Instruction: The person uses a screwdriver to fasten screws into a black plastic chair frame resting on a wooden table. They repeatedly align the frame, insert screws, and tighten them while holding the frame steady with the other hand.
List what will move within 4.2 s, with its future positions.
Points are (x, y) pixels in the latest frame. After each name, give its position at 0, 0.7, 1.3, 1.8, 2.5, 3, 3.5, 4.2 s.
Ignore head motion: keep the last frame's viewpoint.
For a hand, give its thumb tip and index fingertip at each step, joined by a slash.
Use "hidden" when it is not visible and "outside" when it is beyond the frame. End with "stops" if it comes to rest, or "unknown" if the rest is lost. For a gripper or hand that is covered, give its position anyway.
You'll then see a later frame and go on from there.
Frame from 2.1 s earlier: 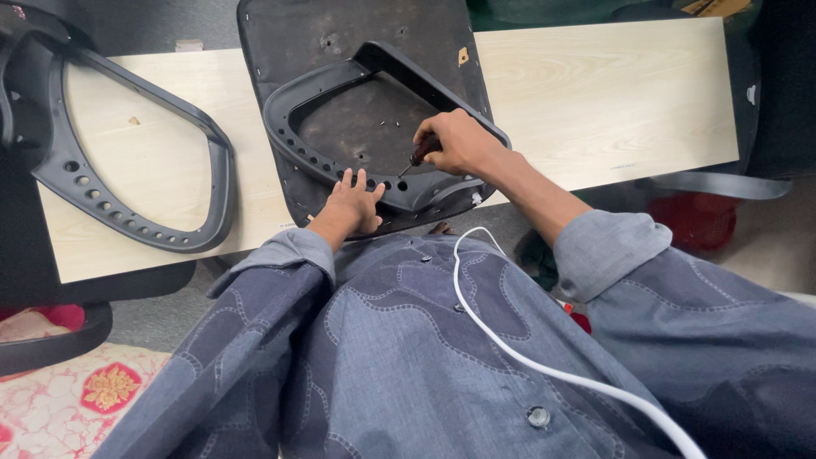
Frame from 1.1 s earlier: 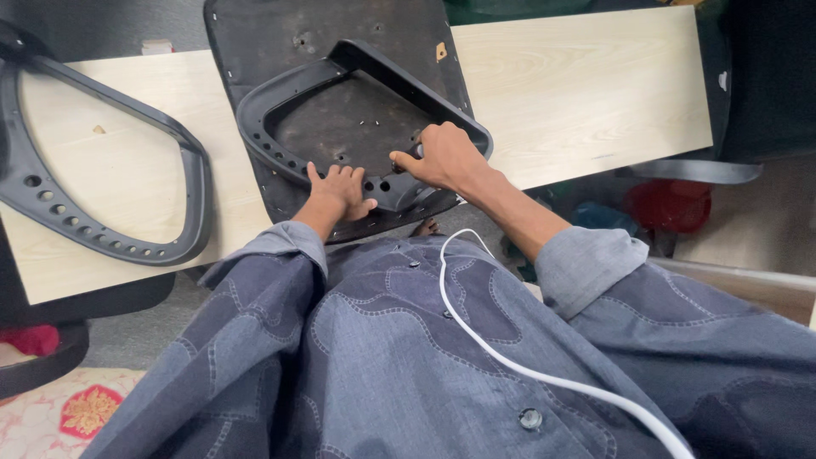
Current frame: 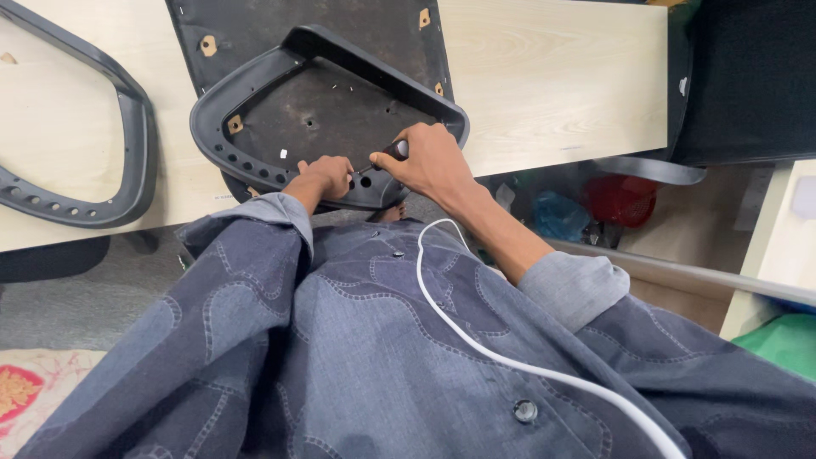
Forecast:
screwdriver with dark red handle: (389, 154) (386, 160) (382, 161) (379, 157) (381, 164) stops
right hand: (376, 161)/(398, 149) (381, 152)/(405, 167) (383, 171)/(381, 153) (374, 154)/(403, 153) (380, 162)/(406, 177) (383, 175)/(385, 171) (383, 167)/(401, 164) (375, 170)/(391, 165)

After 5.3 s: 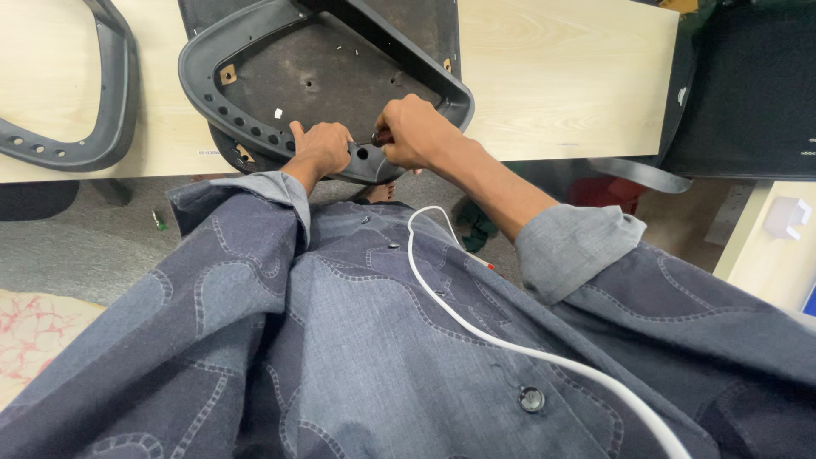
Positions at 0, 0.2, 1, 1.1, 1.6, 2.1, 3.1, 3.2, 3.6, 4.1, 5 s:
right hand: (394, 144)/(385, 134) (378, 137)/(391, 135) (378, 138)/(392, 137) (381, 141)/(394, 132) (383, 140)/(392, 142) (400, 149)/(381, 138) (385, 147)/(390, 136) (390, 151)/(390, 143) (402, 148)/(386, 134) (407, 146)/(383, 135) (399, 153)/(380, 143)

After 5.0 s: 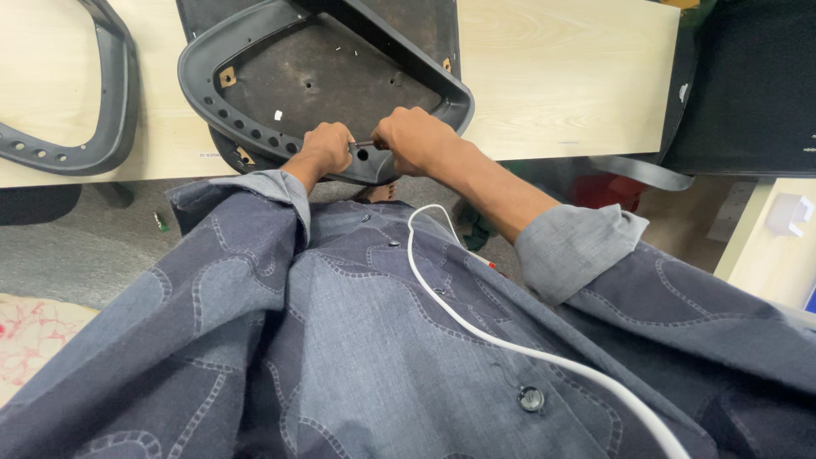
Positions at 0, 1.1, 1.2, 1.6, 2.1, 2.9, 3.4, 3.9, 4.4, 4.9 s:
right hand: (400, 153)/(381, 143) (382, 144)/(391, 138) (381, 145)/(395, 141) (384, 149)/(377, 137) (388, 158)/(392, 139) (385, 157)/(391, 123) (386, 147)/(393, 139) (369, 122)/(394, 139) (380, 146)/(398, 136) (391, 134)/(409, 151)

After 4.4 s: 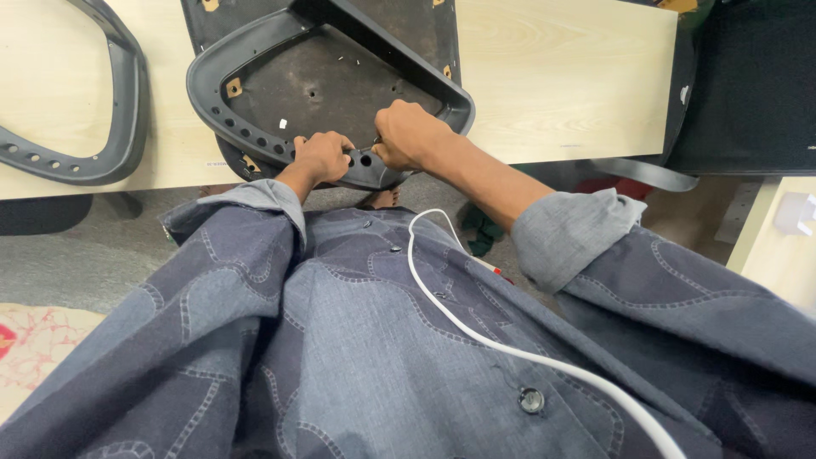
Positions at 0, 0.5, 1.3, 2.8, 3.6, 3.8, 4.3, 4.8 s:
left hand: (348, 159)/(352, 154) (348, 160)/(353, 154) (349, 162)/(354, 155) (332, 187)/(333, 154) stops
right hand: (378, 152)/(396, 141) (388, 140)/(407, 156) (386, 152)/(399, 136) (408, 141)/(399, 132) (401, 150)/(392, 133) (397, 143)/(401, 142) (398, 147)/(400, 137) (399, 142)/(404, 149)

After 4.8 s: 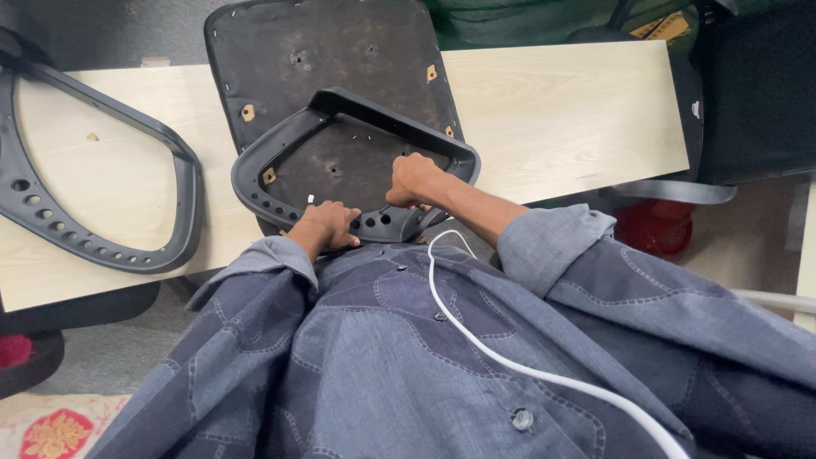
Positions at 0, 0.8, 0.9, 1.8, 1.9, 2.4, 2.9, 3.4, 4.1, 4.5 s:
right hand: (407, 200)/(413, 204) (404, 197)/(412, 200) (404, 205)/(403, 197) (417, 202)/(401, 198) (418, 201)/(402, 197) (399, 211)/(397, 196) (399, 208)/(410, 200) (402, 200)/(397, 198) (404, 204)/(394, 198) (404, 200)/(408, 195)

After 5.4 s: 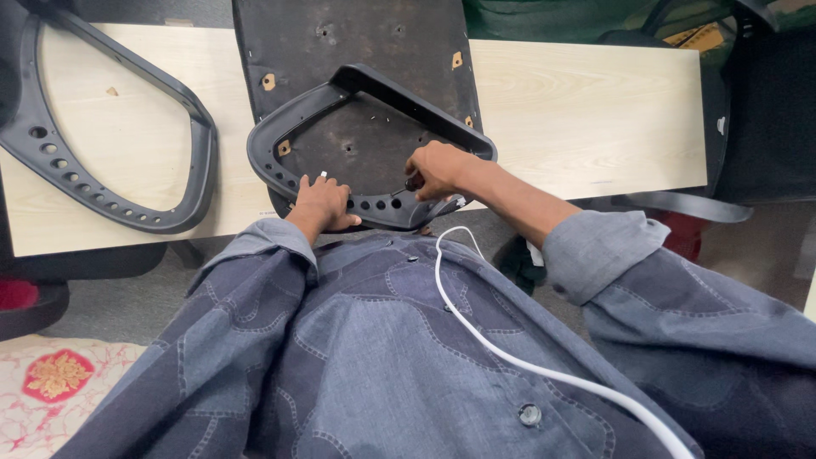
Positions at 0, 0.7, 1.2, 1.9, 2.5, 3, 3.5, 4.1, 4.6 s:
black plastic chair armrest frame: (386, 212) (386, 213) (386, 212) (386, 213) (387, 212) (393, 212) (400, 182) (407, 183) (407, 183)
screwdriver with dark red handle: (414, 182) (412, 181) (411, 182) (411, 185) (412, 182) (431, 183) (436, 174) (447, 179) (448, 175)
left hand: (360, 222)/(344, 195) (359, 223)/(344, 196) (360, 223)/(345, 196) (321, 220)/(313, 184) (328, 219)/(314, 191) (337, 236)/(323, 209) (361, 201)/(342, 179) (360, 148)/(360, 147) (375, 131)/(371, 125)
right hand: (424, 196)/(411, 174) (420, 189)/(415, 183) (422, 186)/(418, 186) (426, 192)/(412, 183) (416, 189)/(415, 176) (431, 196)/(434, 182) (431, 183)/(434, 170) (442, 187)/(445, 167) (447, 184)/(447, 165)

